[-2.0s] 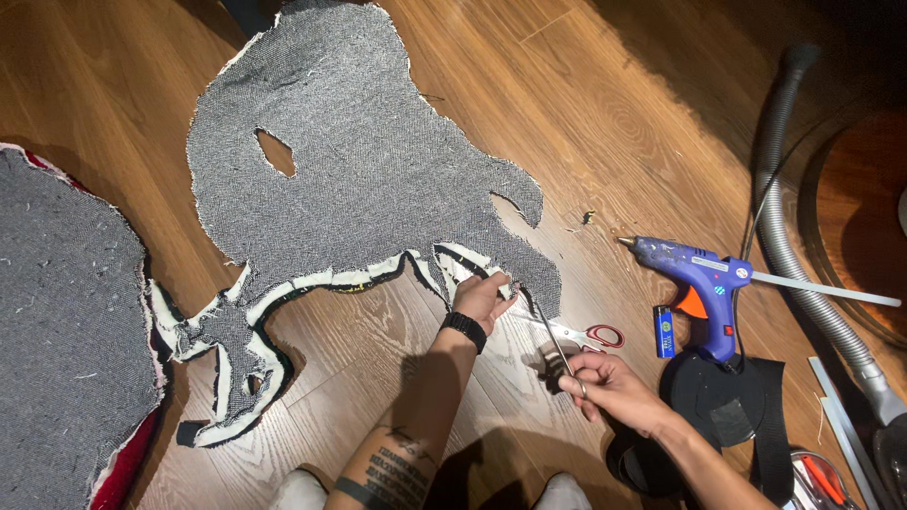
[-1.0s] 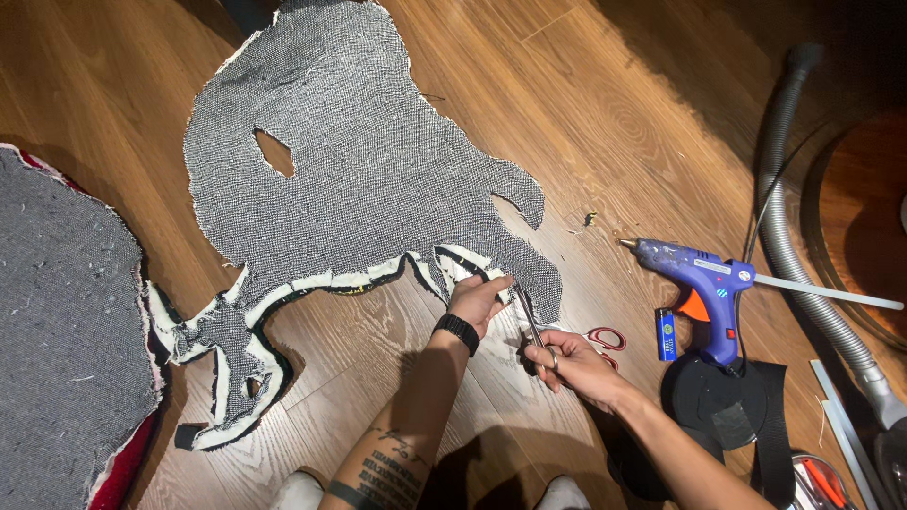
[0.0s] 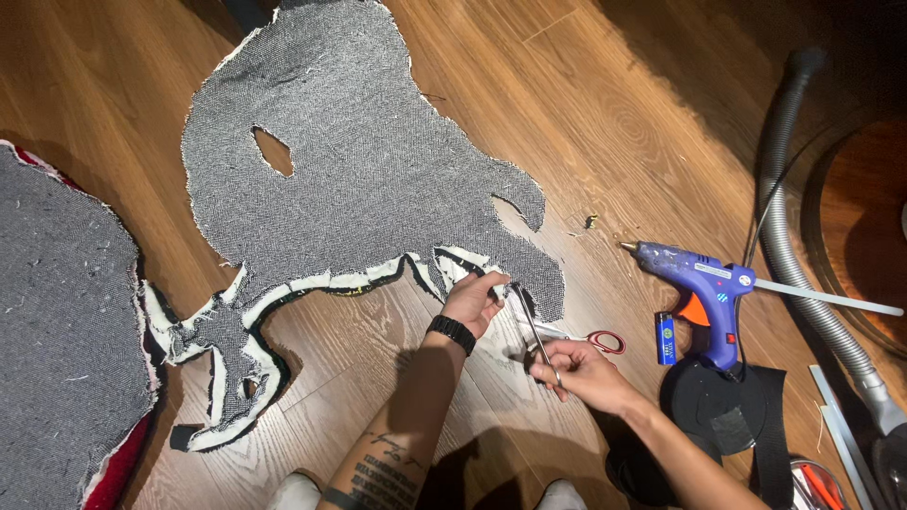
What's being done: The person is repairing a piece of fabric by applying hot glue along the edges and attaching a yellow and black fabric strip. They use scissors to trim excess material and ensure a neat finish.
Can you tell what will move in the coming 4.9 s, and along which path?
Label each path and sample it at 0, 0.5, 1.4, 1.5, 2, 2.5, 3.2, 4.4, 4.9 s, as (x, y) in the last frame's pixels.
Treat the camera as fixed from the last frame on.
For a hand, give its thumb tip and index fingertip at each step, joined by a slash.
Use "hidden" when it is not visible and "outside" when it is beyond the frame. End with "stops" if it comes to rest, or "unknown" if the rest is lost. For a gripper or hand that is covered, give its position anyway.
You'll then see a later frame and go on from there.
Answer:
slim silver scissors: (534, 331) (540, 349) (535, 348) (536, 348) (534, 345) (516, 316) (558, 250) (552, 215) (548, 218)
left hand: (512, 279)/(485, 281) (472, 250)/(458, 234) (401, 165)/(410, 164) (388, 164)/(394, 164) (380, 167)/(374, 162) (443, 187)/(441, 175) (498, 234)/(508, 213) (512, 233)/(514, 220) (515, 236)/(519, 224)
right hand: (532, 373)/(536, 370) (539, 391)/(558, 386) (535, 388)/(560, 389) (535, 389)/(562, 388) (535, 385)/(548, 383) (512, 347)/(516, 342) (594, 298)/(586, 271) (590, 207)/(579, 196) (586, 205)/(578, 197)

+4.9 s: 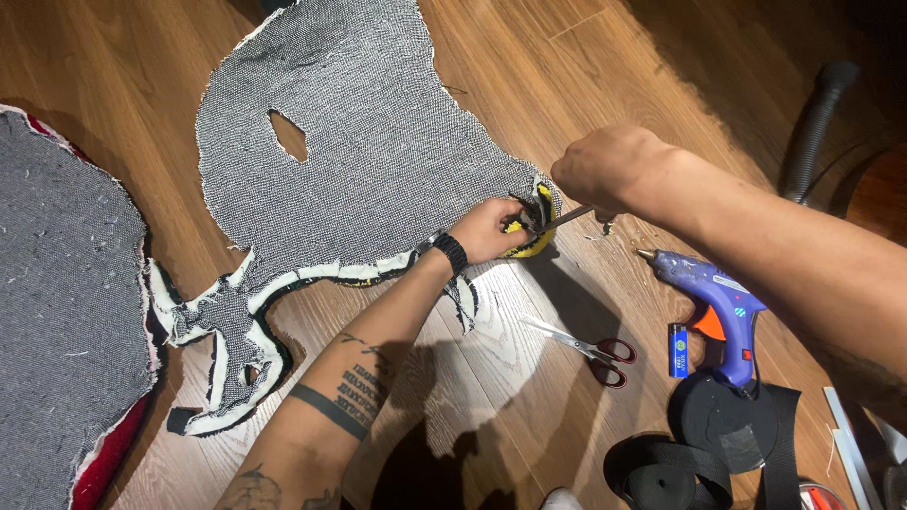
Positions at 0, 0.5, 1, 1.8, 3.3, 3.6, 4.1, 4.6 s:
slim silver scissors: (567, 218) (569, 219) (566, 218) (521, 247) (515, 244) stops
left hand: (531, 235)/(535, 223) (525, 233)/(526, 227) (519, 222)/(527, 219) (488, 183)/(489, 182) (479, 206)/(476, 181) (479, 201)/(494, 188) (497, 222)/(496, 193) (491, 225)/(495, 189)
right hand: (608, 207)/(599, 199) (611, 220)/(603, 204) (609, 231)/(607, 206) (530, 260)/(526, 292) (518, 257)/(516, 289) stops

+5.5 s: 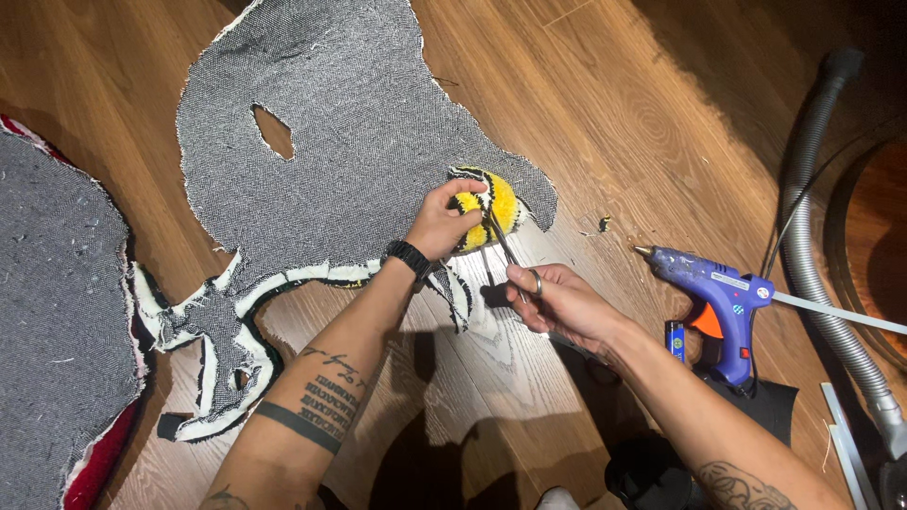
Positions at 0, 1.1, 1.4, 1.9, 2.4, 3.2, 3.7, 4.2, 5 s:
left hand: (477, 221)/(484, 189) (477, 222)/(485, 188) (482, 197)/(482, 183) (475, 201)/(482, 183) stops
right hand: (511, 266)/(510, 298) (485, 276)/(495, 304) (492, 274)/(497, 306) (495, 272)/(499, 302) (495, 293)/(507, 315) (494, 288)/(506, 309) (501, 279)/(509, 306) (504, 274)/(509, 303) (490, 275)/(496, 300)

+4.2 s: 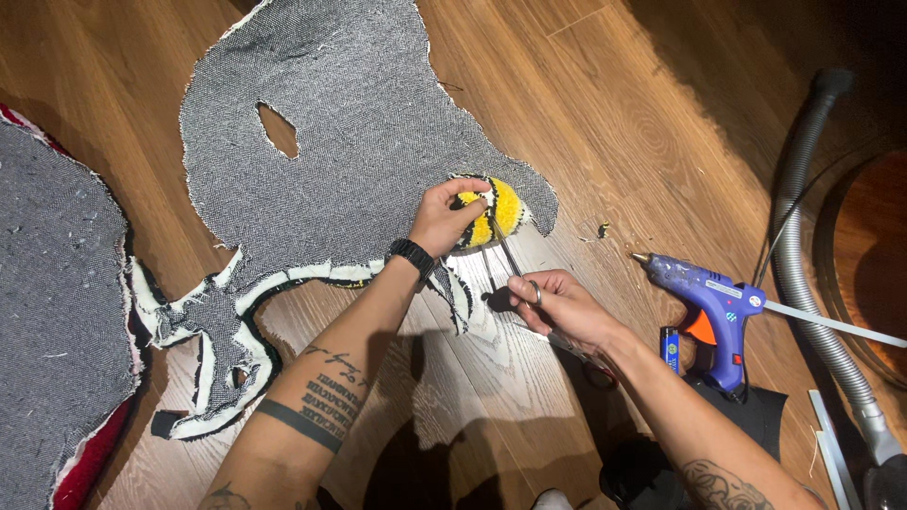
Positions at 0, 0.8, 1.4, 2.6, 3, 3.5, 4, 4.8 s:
slim silver scissors: (506, 252) (499, 249) (497, 251) (496, 247) (498, 246) (496, 241) (498, 236) (502, 233)
left hand: (483, 204)/(488, 185) (479, 204)/(485, 183) (479, 202)/(481, 182) (479, 210)/(484, 185) (479, 209)/(484, 182) (477, 210)/(476, 166) (479, 216)/(467, 164) (480, 220)/(463, 162)
right hand: (508, 277)/(512, 305) (494, 277)/(499, 302) (490, 282)/(503, 310) (490, 283)/(502, 304) (494, 275)/(500, 299) (494, 272)/(502, 297) (493, 265)/(504, 293) (495, 252)/(505, 281)

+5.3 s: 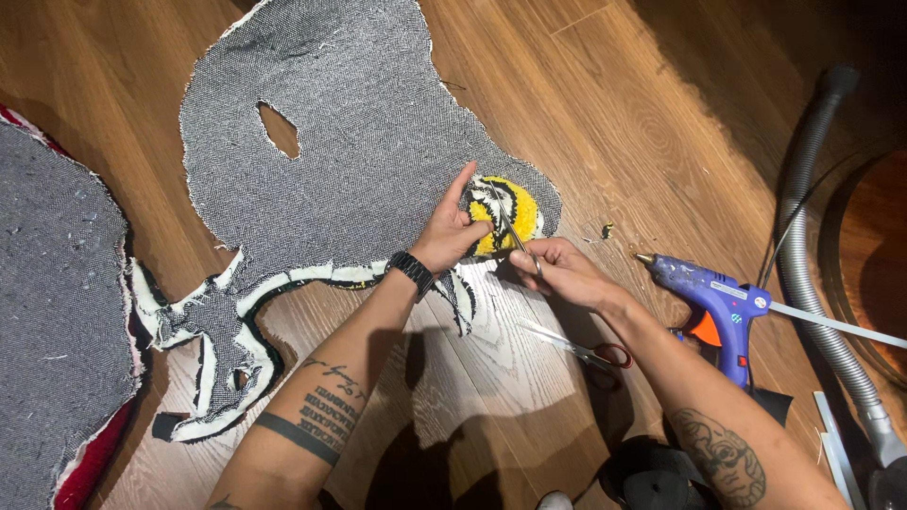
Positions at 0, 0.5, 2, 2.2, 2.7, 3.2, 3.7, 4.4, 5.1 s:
slim silver scissors: (513, 234) (524, 269) (528, 399) stops
left hand: (488, 227)/(469, 155) (484, 238)/(479, 189) (509, 291)/(483, 288) (503, 287)/(483, 288) (510, 283)/(492, 288) (512, 284)/(493, 289) (512, 282)/(487, 289) (507, 282)/(495, 287) (514, 292)/(492, 292)
right hand: (512, 253)/(525, 279) (528, 335)/(536, 327) (509, 290)/(512, 286) (511, 295)/(513, 289) (510, 295)/(510, 283) (508, 308)/(509, 296) (508, 318)/(512, 298) (513, 310)/(518, 299) (507, 326)/(504, 314)

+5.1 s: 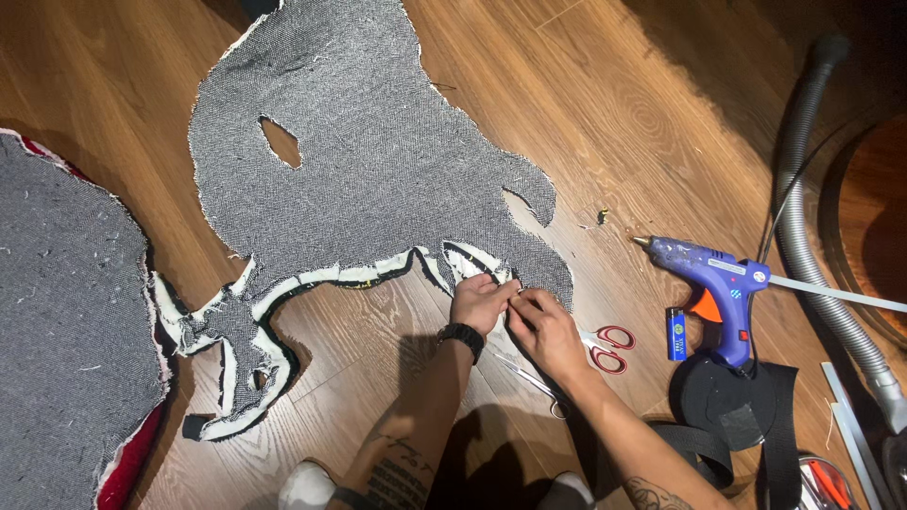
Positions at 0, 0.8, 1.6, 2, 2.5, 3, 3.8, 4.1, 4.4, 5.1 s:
blue hot glue gun: (719, 278) (719, 278) (719, 278) (719, 278) (733, 281) (788, 277) (605, 286) stops
left hand: (517, 281)/(496, 282) (507, 281)/(496, 282) (504, 280)/(488, 279) (508, 279)/(501, 276) (510, 280)/(509, 271) (513, 283)/(506, 269) (517, 298)/(499, 264) (511, 303)/(493, 265) stops
right hand: (511, 314)/(507, 303) (510, 295)/(520, 284) (623, 273)/(625, 268) (754, 300)/(751, 321) (752, 279)/(750, 304) (779, 297)/(758, 293) (603, 311)/(600, 313) (610, 313)/(610, 308) (609, 310)/(608, 301) (605, 314)/(601, 302)

